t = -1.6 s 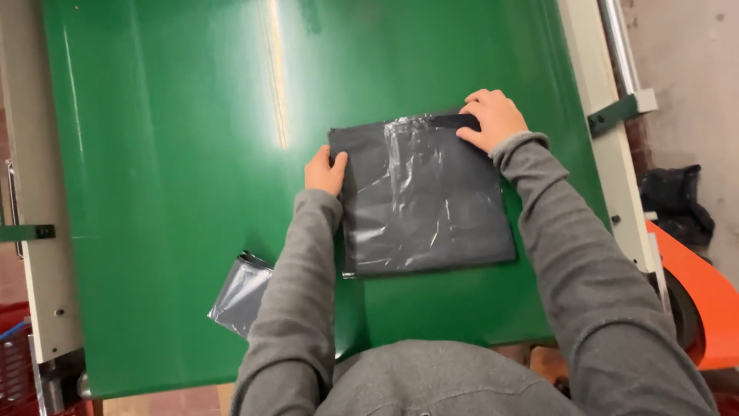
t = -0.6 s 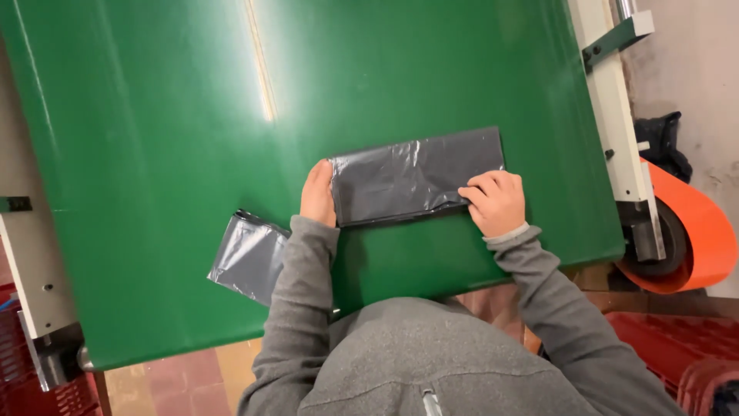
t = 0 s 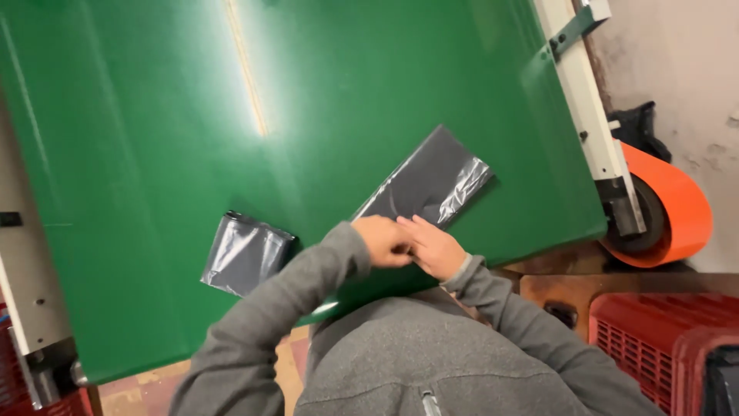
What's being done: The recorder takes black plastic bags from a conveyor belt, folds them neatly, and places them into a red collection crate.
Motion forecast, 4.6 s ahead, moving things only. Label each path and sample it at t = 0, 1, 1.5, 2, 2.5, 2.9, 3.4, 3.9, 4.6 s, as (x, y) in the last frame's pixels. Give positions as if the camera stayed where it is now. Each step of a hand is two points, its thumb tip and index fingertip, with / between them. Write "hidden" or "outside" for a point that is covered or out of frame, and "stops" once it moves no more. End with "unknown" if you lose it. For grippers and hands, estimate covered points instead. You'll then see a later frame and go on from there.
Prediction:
black plastic bag: (246, 254) (246, 254) (293, 238) (339, 221) outside hidden hidden hidden hidden
black plastic bag: (425, 185) (376, 193) (258, 180) (365, 245) outside outside outside outside hidden
black plastic bag: hidden hidden hidden hidden hidden hidden (165, 128) (165, 128) (189, 120)
left hand: (405, 256)/(408, 246) (361, 211)/(351, 201) (271, 167)/(248, 146) (334, 224)/(346, 206) outside outside outside (368, 305)/(366, 280) (235, 251)/(226, 234)
right hand: (413, 253)/(396, 231) (412, 195)/(422, 172) (309, 185)/(326, 159) (358, 236)/(369, 198) outside outside outside (458, 359)/(467, 344) (250, 231)/(236, 214)

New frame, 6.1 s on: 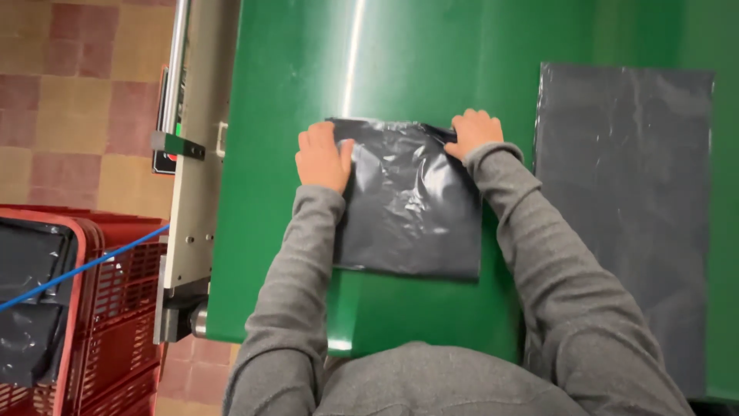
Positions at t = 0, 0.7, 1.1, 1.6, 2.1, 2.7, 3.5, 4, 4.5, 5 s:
black plastic bag: (408, 199) (422, 202) (413, 195) (420, 270) (447, 280) (428, 277) (370, 279) stops
black plastic bag: (626, 220) (626, 220) (626, 220) (626, 220) (626, 220) (626, 220) (537, 221) (501, 222) (495, 212) (523, 233)
left hand: (350, 144)/(334, 131) (315, 169)/(347, 167) (421, 212)/(428, 199) (318, 206)/(359, 216) (375, 311)/(378, 306) (401, 263)/(383, 259) (500, 356)/(494, 347) (423, 177)/(431, 175) (491, 216)/(480, 198) (463, 240)/(440, 213)
right hand: (448, 148)/(457, 131) (498, 191)/(497, 181) (469, 143)/(462, 125) (466, 319)/(465, 315) (431, 347)/(427, 323) (450, 290)/(443, 290) (613, 366)/(612, 343) (572, 177)/(576, 164) (539, 166)/(541, 149) (595, 271)/(590, 264)

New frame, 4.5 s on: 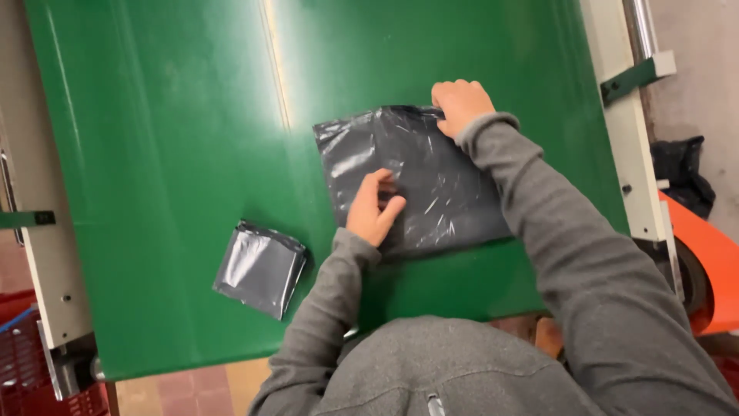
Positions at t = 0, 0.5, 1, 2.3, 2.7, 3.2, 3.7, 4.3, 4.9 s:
black plastic bag: (262, 269) (262, 269) (262, 269) hidden (332, 208) outside hidden hidden hidden
black plastic bag: (418, 183) (442, 237) (457, 284) (307, 228) (324, 221) outside outside outside outside
left hand: (391, 189)/(383, 171) (362, 219)/(340, 192) (420, 299)/(419, 289) (317, 183)/(296, 169) (323, 178)/(306, 162) outside outside outside outside/(487, 400)
right hand: (442, 128)/(442, 110) (502, 235)/(494, 229) (438, 295)/(424, 279) (350, 221)/(369, 194) (348, 214)/(370, 192) outside/(587, 398) outside outside outside

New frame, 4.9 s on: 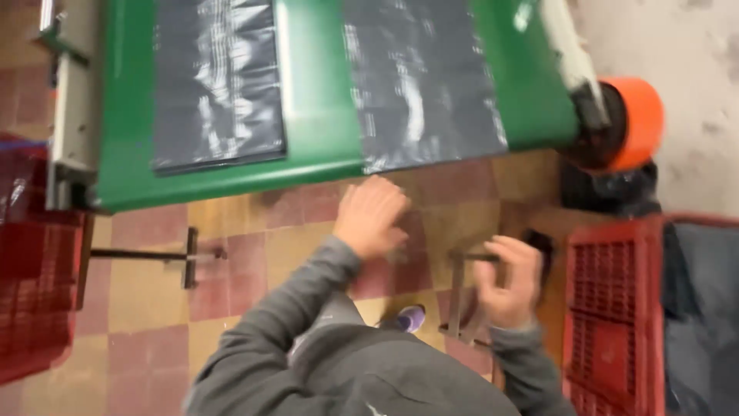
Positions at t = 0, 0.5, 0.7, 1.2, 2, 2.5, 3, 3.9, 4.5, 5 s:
black plastic bag: (219, 75) (144, 62) (124, 66) (157, 115) (215, 102) (193, 104) (190, 123) (261, 149) (227, 140) (227, 140)
black plastic bag: (421, 75) (421, 75) (421, 75) (421, 75) (421, 75) (421, 75) (421, 75) (421, 75) (421, 75) (374, 105)
left hand: (400, 237)/(400, 201) (257, 176)/(238, 141) (239, 165)/(233, 149) (146, 223)/(152, 216) (170, 65)/(152, 56) (126, 99)/(188, 101) (166, 174)/(153, 148) (238, 135)/(233, 139) (325, 230)/(343, 194) (315, 121)/(313, 121)
right hand: (487, 263)/(497, 246) (300, 121)/(294, 117) (251, 138)/(251, 106) (311, 220)/(307, 207) (278, 65)/(280, 46) (267, 103)/(257, 94) (278, 153)/(269, 146) (293, 166)/(289, 165) (399, 233)/(400, 179) (443, 108)/(444, 97)

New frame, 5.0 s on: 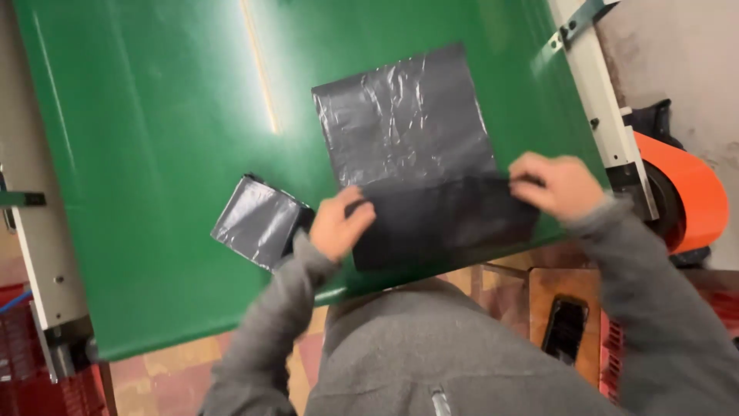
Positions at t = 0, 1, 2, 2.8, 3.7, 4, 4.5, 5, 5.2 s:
black plastic bag: (261, 223) (261, 223) (261, 223) (261, 223) (261, 223) (293, 199) (344, 161) (451, 272) (521, 315)
black plastic bag: (421, 168) (414, 140) (412, 157) (426, 172) (465, 156) (329, 162) (349, 165) (462, 284) (554, 340)
left hand: (371, 207)/(366, 204) (375, 116)/(353, 101) (425, 159)/(419, 125) (397, 226)/(394, 222) (430, 170)/(417, 166) (304, 140)/(292, 133) (336, 145)/(318, 129) (477, 266)/(480, 247) (544, 319)/(570, 296)
right hand: (512, 189)/(512, 176) (428, 80)/(427, 61) (406, 146)/(404, 123) (414, 232)/(400, 208) (482, 174)/(494, 157) (363, 165)/(374, 131) (369, 156)/(380, 129) (469, 262)/(493, 238) (552, 328)/(573, 319)

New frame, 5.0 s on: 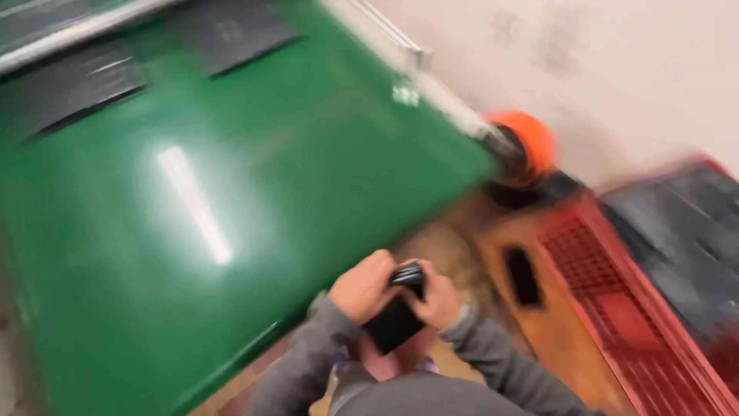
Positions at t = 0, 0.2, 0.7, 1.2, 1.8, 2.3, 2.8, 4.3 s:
black plastic bag: (393, 307) (499, 309) (712, 263) hidden hidden hidden hidden hidden
black plastic bag: (396, 312) (483, 314) (695, 258) hidden hidden hidden hidden hidden
black plastic bag: (81, 83) (81, 83) (81, 83) (81, 83) (13, 278) outside (136, 324) (92, 384)
left hand: (400, 289)/(392, 273) (465, 302)/(465, 272) (490, 319)/(490, 299) (314, 321)/(290, 304) (202, 309)/(184, 295) outside (117, 296)/(110, 294) (203, 352)/(173, 321)
right hand: (401, 290)/(407, 260) (500, 305)/(512, 288) (727, 276)/(735, 274) (431, 288)/(428, 266) (191, 286)/(181, 258) (263, 337)/(255, 329) (212, 239)/(210, 227) (161, 363)/(155, 316)

